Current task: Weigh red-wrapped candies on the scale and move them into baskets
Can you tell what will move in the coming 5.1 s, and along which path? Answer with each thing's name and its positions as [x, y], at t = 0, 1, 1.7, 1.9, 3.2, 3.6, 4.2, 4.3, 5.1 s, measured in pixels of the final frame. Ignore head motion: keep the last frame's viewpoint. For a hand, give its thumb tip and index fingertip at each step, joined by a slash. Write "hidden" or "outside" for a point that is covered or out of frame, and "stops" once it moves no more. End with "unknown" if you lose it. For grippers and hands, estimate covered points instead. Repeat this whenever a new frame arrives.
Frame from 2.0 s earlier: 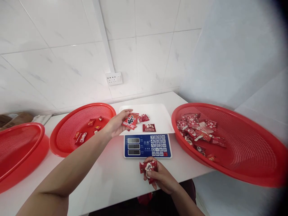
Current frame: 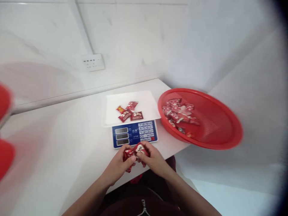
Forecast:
bunch of red candy packets: [136, 154] [128, 162] [125, 169] [121, 169] [131, 167] [130, 169] stops
small orange-red candy: [189, 135] hidden [130, 113] [126, 111] stops
left hand: [136, 153]/[134, 151] [128, 151]/[129, 150] [122, 156]/[125, 160] [119, 157]/[121, 161] [133, 164]/[136, 158] [130, 159]/[133, 155] [130, 161]/[132, 155] stops
right hand: [136, 153]/[136, 148] [189, 134]/[190, 132] [130, 114]/[128, 112] [129, 109]/[127, 105] [134, 169]/[128, 157] [186, 126]/[180, 123] [185, 121]/[179, 120] [184, 117]/[177, 114] [173, 112]/[171, 109]

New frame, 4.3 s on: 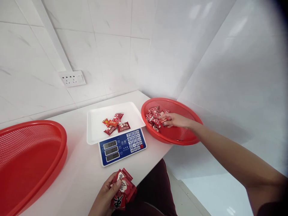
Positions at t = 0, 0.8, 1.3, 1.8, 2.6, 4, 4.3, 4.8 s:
left hand: [123, 177]/[124, 171] [121, 178]/[124, 173] [118, 187]/[124, 177] [118, 182]/[123, 176] [122, 185]/[126, 181] [121, 184]/[126, 180] [122, 183]/[127, 179] [123, 184]/[127, 181]
right hand: [164, 123]/[158, 120] [154, 120]/[152, 117] [127, 173]/[121, 166] [156, 128]/[150, 122] [162, 133]/[157, 132] [155, 126]/[150, 122] [160, 131]/[154, 128] [150, 122]/[147, 118]

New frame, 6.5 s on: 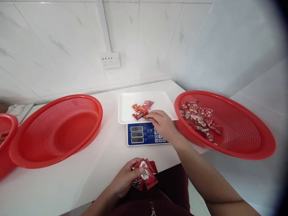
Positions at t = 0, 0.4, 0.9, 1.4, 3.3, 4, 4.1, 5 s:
bunch of red candy packets: [145, 173] [146, 172] [149, 172] [151, 163] [168, 138] [175, 108] [176, 107] [166, 106]
small orange-red candy: [142, 109] [142, 109] [142, 109] [142, 109] [142, 109] [143, 108] [144, 108] [77, 124]
left hand: [144, 168]/[145, 166] [145, 167]/[146, 165] [149, 167]/[149, 165] [155, 162]/[154, 156] [184, 173]/[182, 140] [142, 110]/[142, 106] [143, 110]/[143, 108] [140, 115]/[138, 103]
right hand: [152, 118]/[145, 118] [165, 128]/[158, 123] [165, 152]/[160, 149] [150, 175]/[146, 145] unknown

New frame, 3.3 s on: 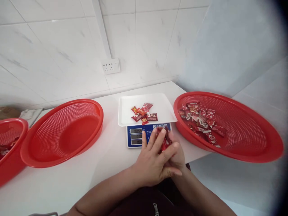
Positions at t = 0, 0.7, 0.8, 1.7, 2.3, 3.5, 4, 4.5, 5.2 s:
bunch of red candy packets: [164, 140] [172, 110] [172, 109] [163, 108] [166, 109] [167, 109] [165, 109] [154, 108] [146, 117]
pinkish-red candy packet with white edges: [148, 107] [148, 107] [148, 107] [148, 107] [148, 107] [147, 102] [133, 102] [110, 107] [78, 115]
small orange-red candy: [141, 112] [141, 110] [142, 111] [83, 125] stops
red candy packet with white emblem: [137, 117] hidden hidden [139, 113] hidden hidden hidden hidden [93, 124]
small red and gold candy: [144, 121] [144, 121] [144, 121] [144, 121] [144, 121] [141, 116] [126, 117] [103, 129] [68, 148]
left hand: [179, 174]/[176, 141] [141, 113]/[142, 109] [142, 113]/[142, 111] [138, 117]/[137, 106] [113, 109]/[117, 107] [149, 107]/[146, 103] [131, 104]/[130, 103] [99, 113]/[96, 107] [144, 114]/[144, 107]

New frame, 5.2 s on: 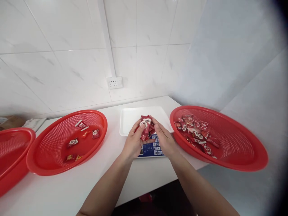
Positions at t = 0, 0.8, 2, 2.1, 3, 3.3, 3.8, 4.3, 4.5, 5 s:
bunch of red candy packets: [146, 127] [129, 137] [131, 162] [133, 164] [139, 171] [144, 169] [144, 171] hidden hidden hidden
red polka-dot candy packet: hidden hidden hidden hidden hidden hidden hidden [157, 134] [155, 128] [152, 127]
left hand: [144, 124]/[144, 118] [128, 133]/[129, 131] [132, 165]/[133, 153] [134, 168]/[135, 157] [143, 179]/[142, 163] [148, 175]/[146, 161] [149, 173]/[144, 160] [141, 162]/[138, 156] [140, 163]/[137, 158] [140, 169]/[138, 160]
right hand: [153, 125]/[149, 116] [144, 124]/[142, 118] [151, 117]/[150, 116] [152, 115]/[151, 114] [150, 133]/[148, 132] [151, 172]/[145, 158] [155, 181]/[148, 163] [159, 140]/[160, 132] [157, 131]/[157, 124] [153, 127]/[151, 124]

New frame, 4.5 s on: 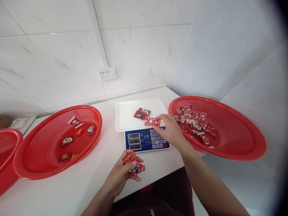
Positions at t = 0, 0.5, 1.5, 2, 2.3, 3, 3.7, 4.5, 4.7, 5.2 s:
red packet with large black character: [134, 165] [135, 164] [137, 164] [142, 156] [146, 153] [146, 155] [141, 123] [142, 120] stops
red polka-dot candy packet: [153, 122] [149, 121] [145, 118] [151, 117] stops
left hand: [137, 160]/[135, 154] [137, 166]/[135, 156] [139, 164]/[139, 155] [140, 155]/[139, 151] [146, 157]/[146, 157] [143, 154]/[144, 154] [130, 151]/[133, 148] [134, 152]/[137, 153] [138, 155]/[141, 156] [156, 152]/[159, 152]
right hand: [155, 125]/[155, 118] [151, 121]/[148, 117] [149, 119]/[147, 118] [144, 147]/[138, 141] [149, 143]/[145, 138] [151, 162]/[144, 142] [144, 125]/[142, 120] unknown

